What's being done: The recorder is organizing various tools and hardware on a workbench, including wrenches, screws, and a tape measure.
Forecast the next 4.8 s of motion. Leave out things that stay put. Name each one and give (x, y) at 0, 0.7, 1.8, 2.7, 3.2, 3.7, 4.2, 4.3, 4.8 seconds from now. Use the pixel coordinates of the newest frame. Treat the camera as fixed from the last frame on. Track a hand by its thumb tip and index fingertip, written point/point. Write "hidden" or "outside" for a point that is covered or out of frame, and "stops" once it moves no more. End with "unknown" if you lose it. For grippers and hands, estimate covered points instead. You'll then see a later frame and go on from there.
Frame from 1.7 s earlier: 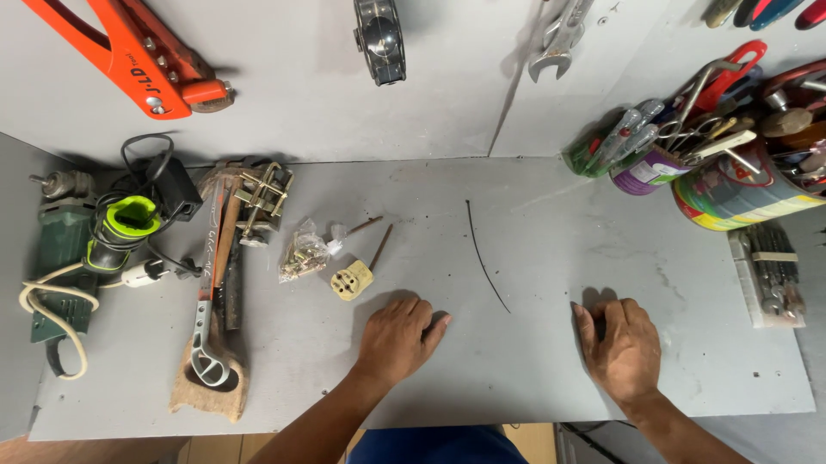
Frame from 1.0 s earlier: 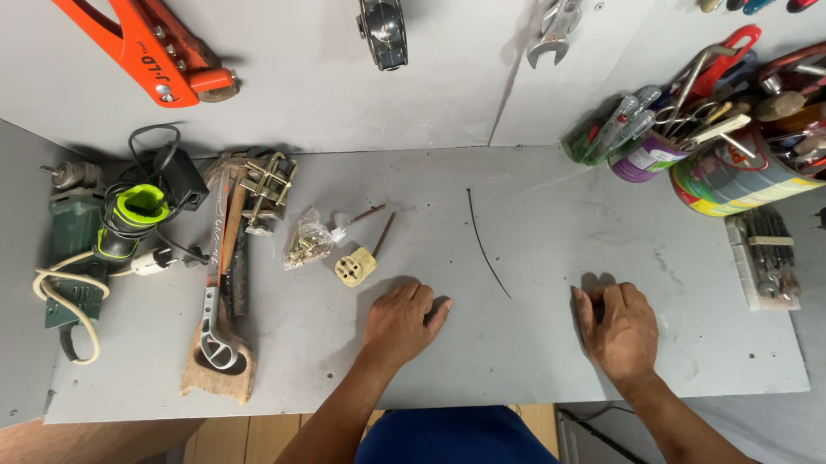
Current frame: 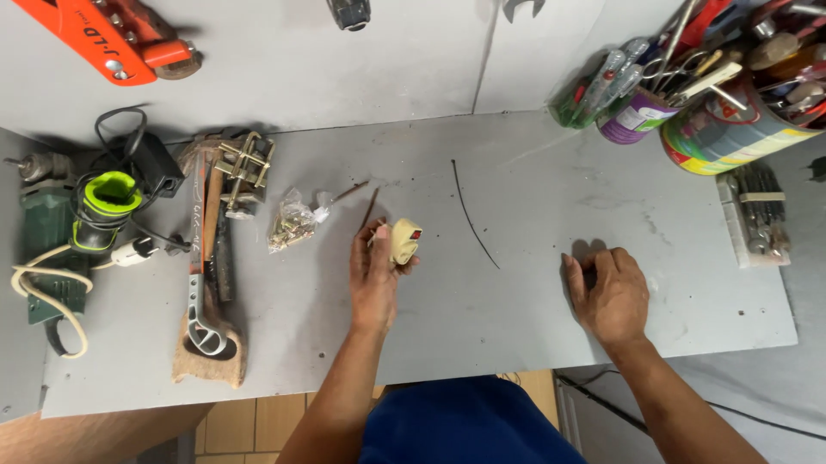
cream plug adapter: (404, 241) (435, 245) (705, 198) (763, 169) stops
left hand: (382, 232)/(386, 223) (450, 264)/(422, 224) (479, 289)/(469, 267) (481, 291)/(465, 282) (480, 291)/(460, 284) (479, 288)/(459, 282) (439, 254)/(427, 240) (395, 238)/(377, 221) (302, 225)/(291, 208)
right hand: (568, 259)/(589, 270) (571, 258)/(591, 270) (693, 216)/(721, 205) (752, 196)/(790, 202) (619, 235)/(623, 258) (608, 229)/(615, 254) stops

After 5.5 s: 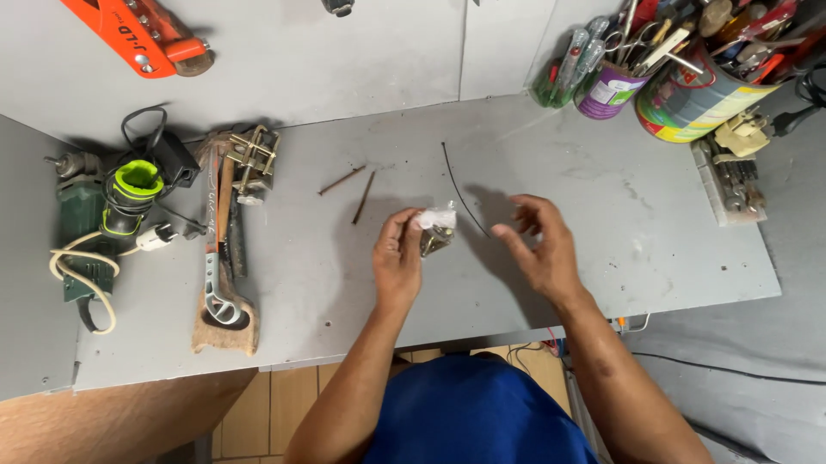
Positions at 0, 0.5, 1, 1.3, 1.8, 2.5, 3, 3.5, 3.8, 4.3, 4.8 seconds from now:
clear plastic bag of screws: (435, 229) (445, 247) (449, 235) (458, 239) (474, 237) (488, 234) (556, 210) (669, 210) (714, 205) (749, 201) (702, 165)
left hand: (412, 221)/(418, 212) (451, 244)/(440, 213) (427, 215)/(451, 211) (444, 221)/(461, 225) (461, 234)/(463, 226) (467, 235)/(467, 221) (452, 225)/(444, 215) (456, 228)/(449, 225) stops
right hand: (501, 229)/(516, 201) (460, 237)/(458, 228) (488, 206)/(466, 210) (469, 230)/(470, 233) (472, 243)/(469, 225) (492, 222)/(484, 225) (572, 203)/(562, 201) (690, 200)/(672, 200) (734, 196)/(724, 193) (770, 192)/(764, 189) (724, 160)/(739, 159)

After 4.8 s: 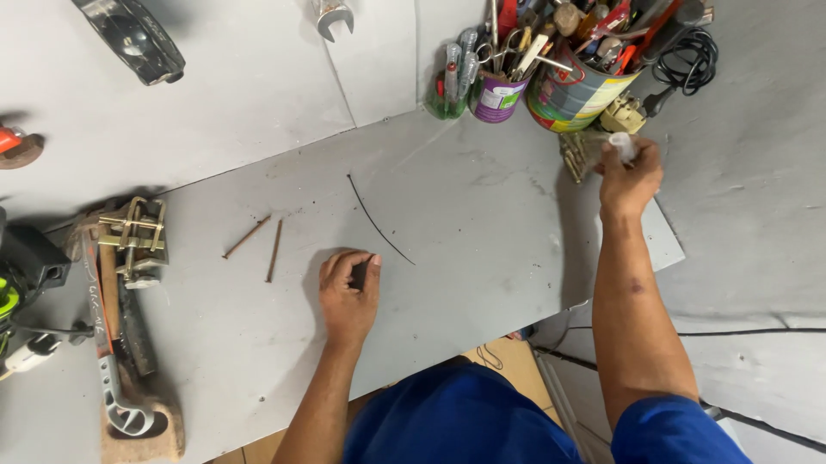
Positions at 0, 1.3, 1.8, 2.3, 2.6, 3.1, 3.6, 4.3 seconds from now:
clear plastic bag of screws: (591, 152) (569, 150) stops
long rusty nail: (246, 236) (246, 236) (246, 236) (250, 228) (254, 228) (277, 245) (375, 257) (419, 253)
long rusty nail: (275, 250) (275, 250) (275, 250) (275, 250) (275, 250) (278, 238) (373, 256) (418, 254)
left hand: (379, 259)/(371, 259) (379, 256)/(367, 259) (376, 256)/(365, 259) (249, 233)/(227, 228) (253, 239)/(245, 242) (285, 248)/(275, 254) (375, 257)/(375, 250) (414, 260)/(412, 255)
right hand: (609, 144)/(622, 141) (531, 167)/(558, 146) (456, 253)/(467, 255) (453, 253)/(464, 250) (452, 254)/(461, 249) (452, 252)/(460, 249) (446, 261)/(454, 257) (442, 253)/(440, 234)

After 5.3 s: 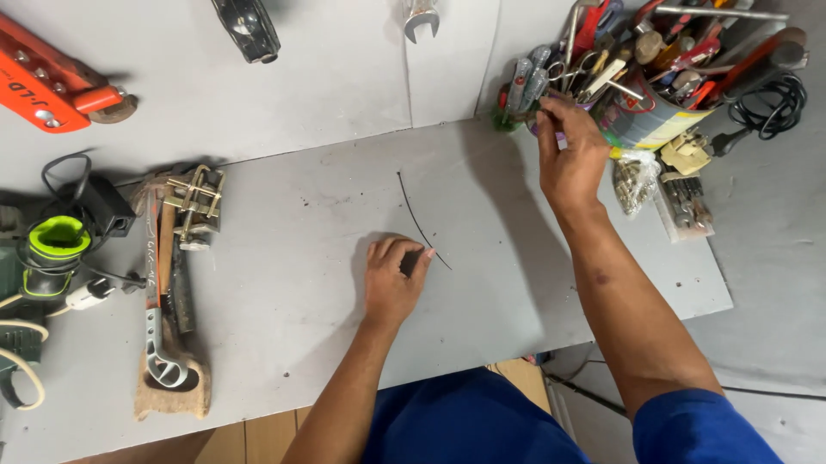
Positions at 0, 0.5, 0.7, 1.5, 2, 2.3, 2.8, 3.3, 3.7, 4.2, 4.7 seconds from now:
black cable tie: (416, 223) (416, 223) (416, 223) (416, 223) (416, 223) (410, 215) (410, 261) (422, 264) (529, 125) (527, 81) hidden
left hand: (431, 254)/(418, 251) (436, 253)/(419, 253) (437, 254)/(418, 253) (438, 253)/(419, 256) (406, 245)/(407, 232) (405, 245)/(403, 231) (403, 244)/(407, 231) (406, 246)/(406, 238) (428, 245)/(396, 221) stops
right hand: (543, 115)/(546, 102) (524, 98)/(517, 83) (522, 92)/(521, 80) (526, 83)/(516, 73) (436, 189)/(449, 184) (413, 218)/(423, 216) (420, 241)/(419, 246) (404, 267)/(398, 253) (526, 124)/(530, 121) (525, 77)/(527, 75) (529, 70)/(538, 64)

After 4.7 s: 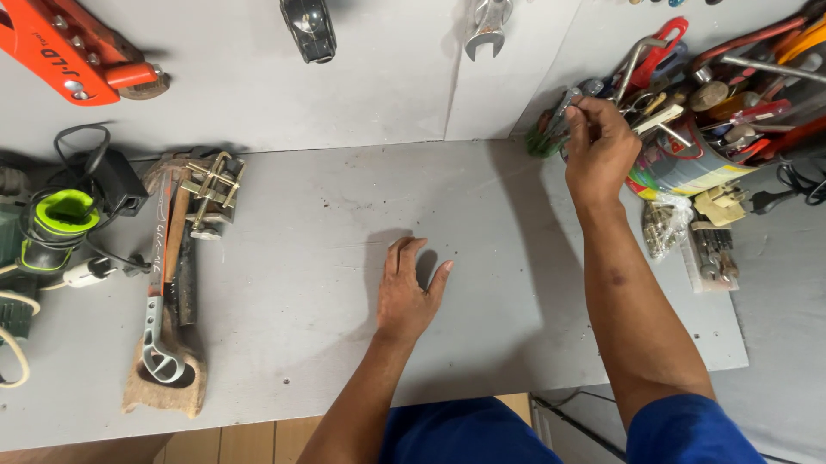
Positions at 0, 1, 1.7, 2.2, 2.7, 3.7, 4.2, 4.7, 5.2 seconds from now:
left hand: (452, 267)/(423, 241) (441, 264)/(423, 280) stops
right hand: (574, 107)/(584, 103) (505, 293)/(516, 310) (494, 295)/(509, 311) stops

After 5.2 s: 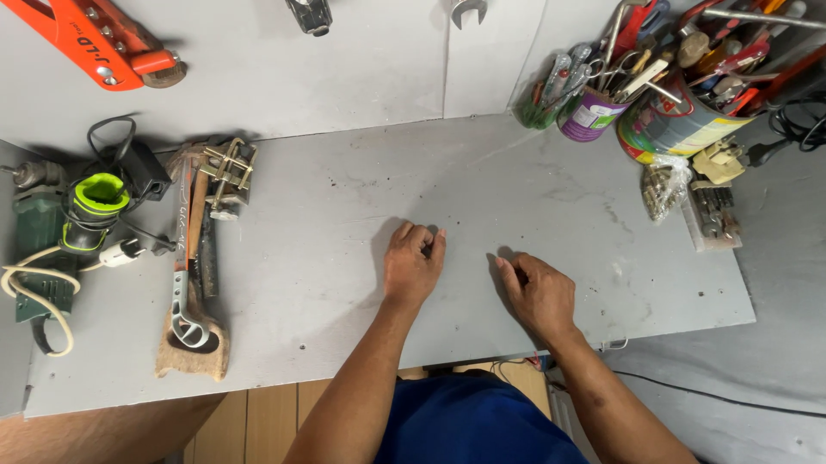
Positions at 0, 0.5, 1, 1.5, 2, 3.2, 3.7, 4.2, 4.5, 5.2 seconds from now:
brass-colored metal clamp: (228, 169) (228, 169) (228, 169) (228, 169) (228, 169) (234, 162) (289, 198) stops
left hand: (443, 234)/(429, 253) (444, 234)/(430, 253) (444, 234)/(427, 252) (446, 235)/(429, 251) (356, 272)/(348, 274) (232, 171)/(216, 165) (275, 204)/(267, 202) (279, 200)/(274, 198) (281, 201)/(279, 198) (310, 213)/(266, 201)
right hand: (500, 262)/(516, 277) (501, 261)/(517, 276) (500, 263)/(517, 277) (499, 259)/(515, 273) (495, 255)/(505, 266) (488, 258)/(500, 270) stops

